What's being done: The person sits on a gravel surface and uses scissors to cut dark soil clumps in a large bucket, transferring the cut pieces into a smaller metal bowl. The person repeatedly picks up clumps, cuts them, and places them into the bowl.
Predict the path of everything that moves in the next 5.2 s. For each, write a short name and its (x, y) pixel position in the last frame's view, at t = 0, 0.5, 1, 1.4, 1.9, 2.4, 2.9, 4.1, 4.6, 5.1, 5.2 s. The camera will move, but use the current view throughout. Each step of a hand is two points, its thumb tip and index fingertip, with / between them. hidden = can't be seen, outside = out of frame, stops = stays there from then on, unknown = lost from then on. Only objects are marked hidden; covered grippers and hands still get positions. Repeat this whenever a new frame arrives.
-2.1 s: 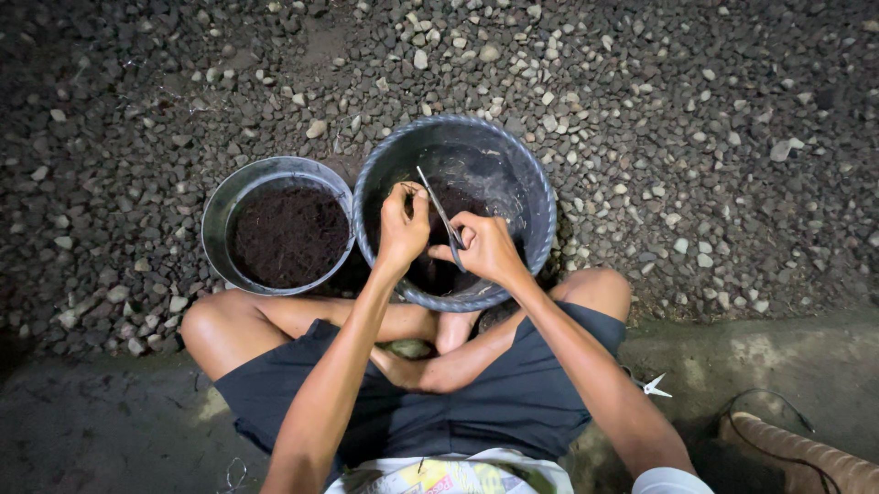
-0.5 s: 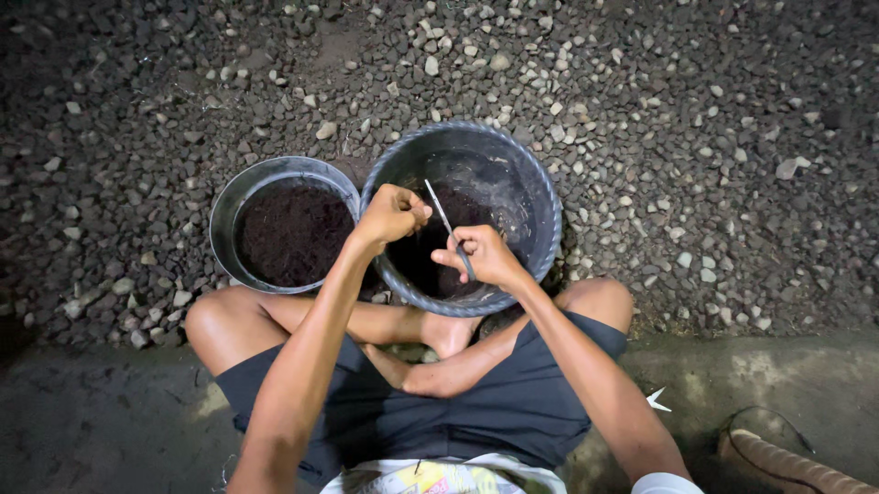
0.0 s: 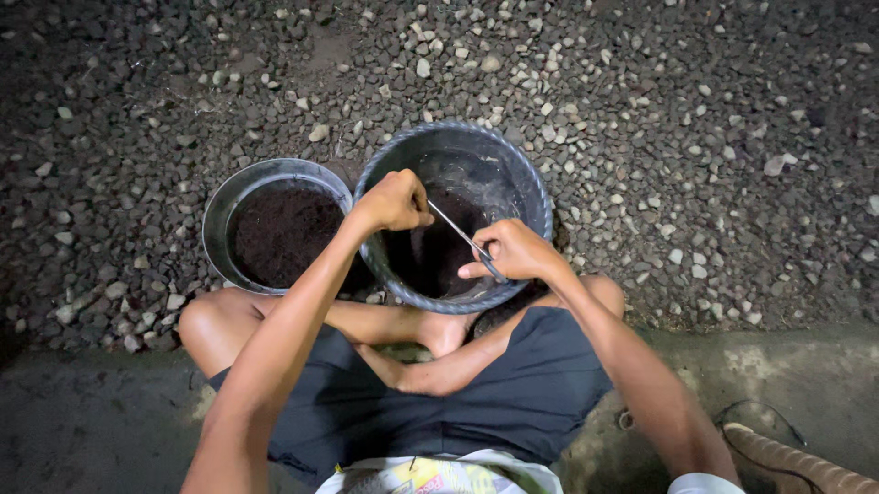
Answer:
large black-handled scissors: (468, 242) (476, 242) (465, 244) (465, 239) (487, 225) (502, 253) (492, 246) (439, 272) (463, 224) (453, 242) (446, 236)
dark fibrous soil clump: hidden hidden hidden hidden hidden hidden hidden (285, 158) (400, 155) (391, 157) (398, 163)
left hand: (425, 221)/(421, 212) (428, 202)/(423, 202) (429, 207)/(425, 206) (437, 212)/(433, 212) (431, 230)/(440, 210) (283, 246)/(286, 224) (301, 280)/(289, 232) (293, 148)/(304, 172) (409, 146)/(411, 173) (399, 147)/(399, 171) (407, 150)/(405, 174)
right hand: (466, 276)/(485, 262) (464, 272)/(484, 268) (454, 269)/(473, 272) (455, 266)/(472, 269) (471, 259)/(488, 249) (500, 294)/(487, 248) (495, 283)/(486, 239) (434, 302)/(424, 271) (465, 240)/(439, 240) (459, 246)/(431, 252) (443, 248)/(427, 247)

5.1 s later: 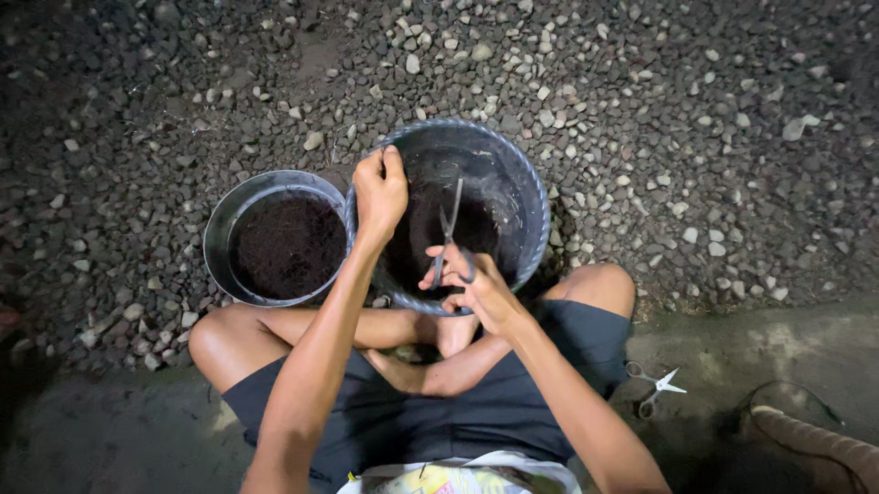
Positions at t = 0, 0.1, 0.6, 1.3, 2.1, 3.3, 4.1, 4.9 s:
dark fibrous soil clump: (385, 158) (392, 163) (394, 164) (414, 175) (408, 181) (426, 196) (404, 191) (409, 201)
left hand: (391, 147)/(394, 172) (399, 150)/(400, 174) (404, 151)/(401, 168) (413, 168)/(409, 180) (410, 175)/(406, 186) (430, 194)/(421, 199) (400, 180)/(403, 187) (422, 198)/(414, 189)
right hand: (455, 244)/(430, 251) (439, 247)/(426, 246) (442, 252)/(433, 256) (440, 260)/(445, 266) (422, 265)/(436, 269) (437, 257)/(444, 262) (418, 276)/(431, 271) (432, 260)/(451, 259)

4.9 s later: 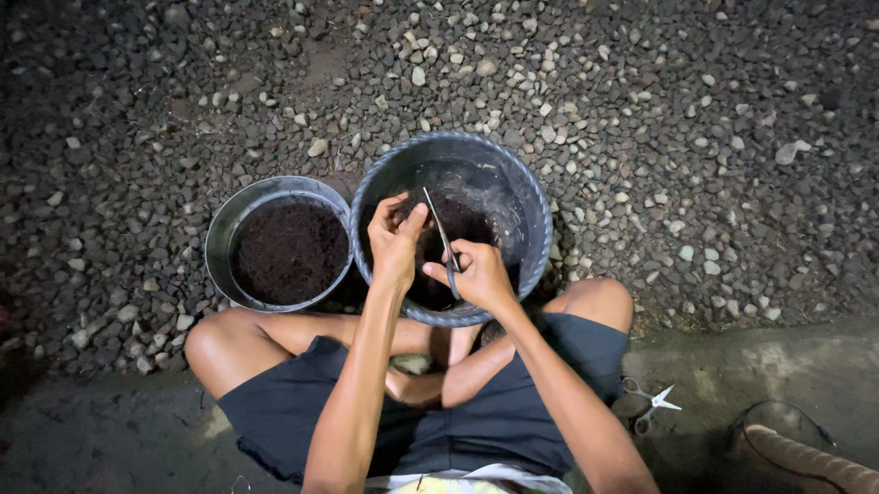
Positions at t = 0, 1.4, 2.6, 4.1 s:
large black-handled scissors: (445, 246) (434, 253) (440, 253) (480, 208)
dark fibrous soil clump: (408, 210) (392, 207) (398, 202) (442, 216)
left hand: (421, 207)/(413, 198) (404, 189)/(389, 197) (410, 189)/(393, 195) (450, 227)/(435, 221)
right hand: (429, 269)/(448, 268) (411, 277)/(426, 280) (420, 275)/(431, 282) (447, 242)/(463, 211)

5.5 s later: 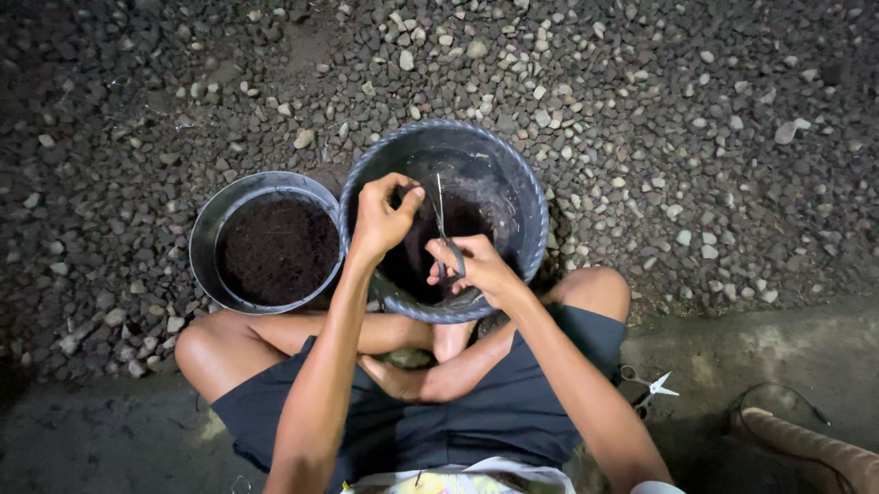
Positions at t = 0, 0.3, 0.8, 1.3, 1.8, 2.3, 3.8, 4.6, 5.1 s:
large black-handled scissors: (444, 235) (451, 227) (440, 239) (446, 232) (449, 235) (441, 232) (445, 239) (449, 259) (448, 258)
left hand: (419, 191)/(416, 193) (421, 192)/(416, 192) (426, 206)/(418, 207) (414, 199)/(411, 204) (411, 199)/(414, 179) (425, 210)/(419, 206) (411, 194)/(409, 192) stops
right hand: (435, 244)/(431, 257) (437, 239)/(439, 253) (424, 261)/(424, 263) (431, 251)/(439, 257) (428, 252)/(431, 256) (424, 254)/(428, 257) (434, 251)/(429, 261) (439, 287)/(443, 294) (444, 285)/(443, 294)

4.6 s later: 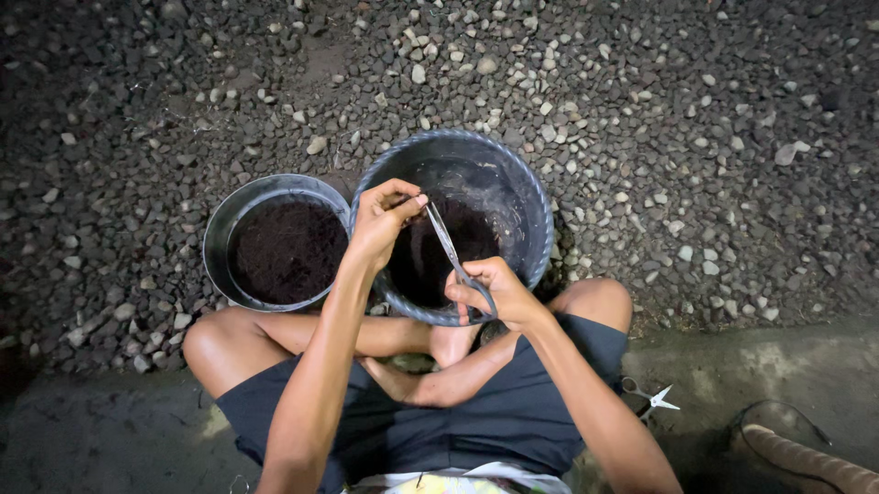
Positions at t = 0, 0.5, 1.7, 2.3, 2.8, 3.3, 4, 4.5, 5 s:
large black-handled scissors: (456, 263) (455, 263) (468, 269) (471, 263) (453, 255) (453, 255) (455, 247) (451, 261) (445, 246)
dark fibrous soil clump: (409, 204) (408, 209) (423, 210) (416, 206) (425, 212) (411, 212) (417, 220) stops
left hand: (423, 201)/(420, 197) (419, 204)/(417, 202) (433, 203)/(428, 201) (432, 200)/(428, 197) (437, 206)/(431, 202) (426, 205)/(417, 208) (435, 225)/(434, 213) (423, 210)/(420, 207) (429, 217)/(427, 218)
right hand: (446, 291)/(449, 298) (450, 289)/(449, 298) (493, 274)/(466, 291) (480, 269)/(453, 286) (439, 266)/(440, 281) (433, 273)/(435, 280) (437, 271)/(450, 275) (434, 282)/(440, 272) (429, 266)/(441, 274)

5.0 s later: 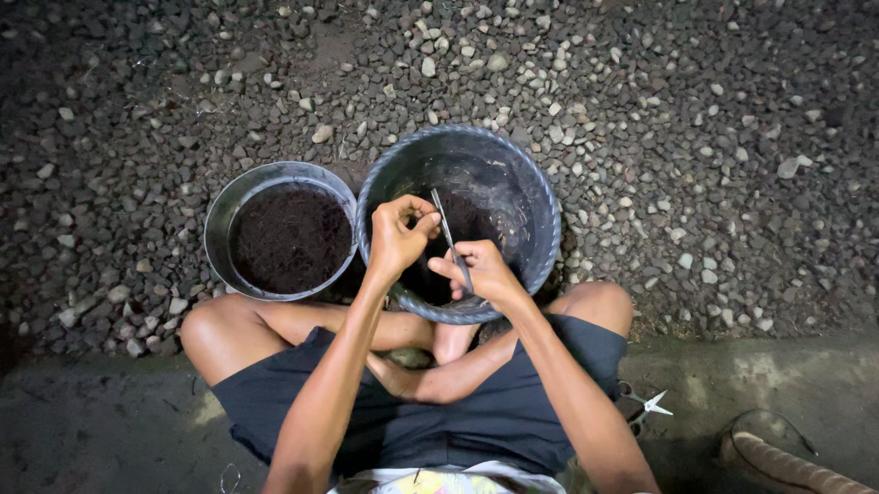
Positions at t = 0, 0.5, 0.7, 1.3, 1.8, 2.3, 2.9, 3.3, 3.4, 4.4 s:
large black-handled scissors: (450, 244) (487, 230) (477, 234) (482, 243) (486, 251) (485, 249) (456, 239) (454, 238) (459, 241) (470, 241)
large dark soil clump: hidden hidden hidden hidden hidden (280, 196) (433, 185) (426, 184) (429, 193) (442, 212)
left hand: (435, 214)/(433, 215) (409, 198)/(416, 195) (319, 205)/(314, 190) (300, 259)/(285, 227) (334, 243)/(298, 212) (298, 198)/(272, 198) (438, 194)/(432, 200) (435, 194)/(429, 201) (439, 198)/(431, 203) (453, 222)/(436, 223)
right hand: (434, 264)/(445, 272) (465, 262)/(479, 229) (483, 270)/(490, 231) (526, 234)/(527, 234) (498, 280)/(494, 242) (478, 281)/(478, 241) (444, 255)/(438, 253) (443, 264)/(441, 247) (445, 263)/(441, 244) (454, 261)/(459, 257)

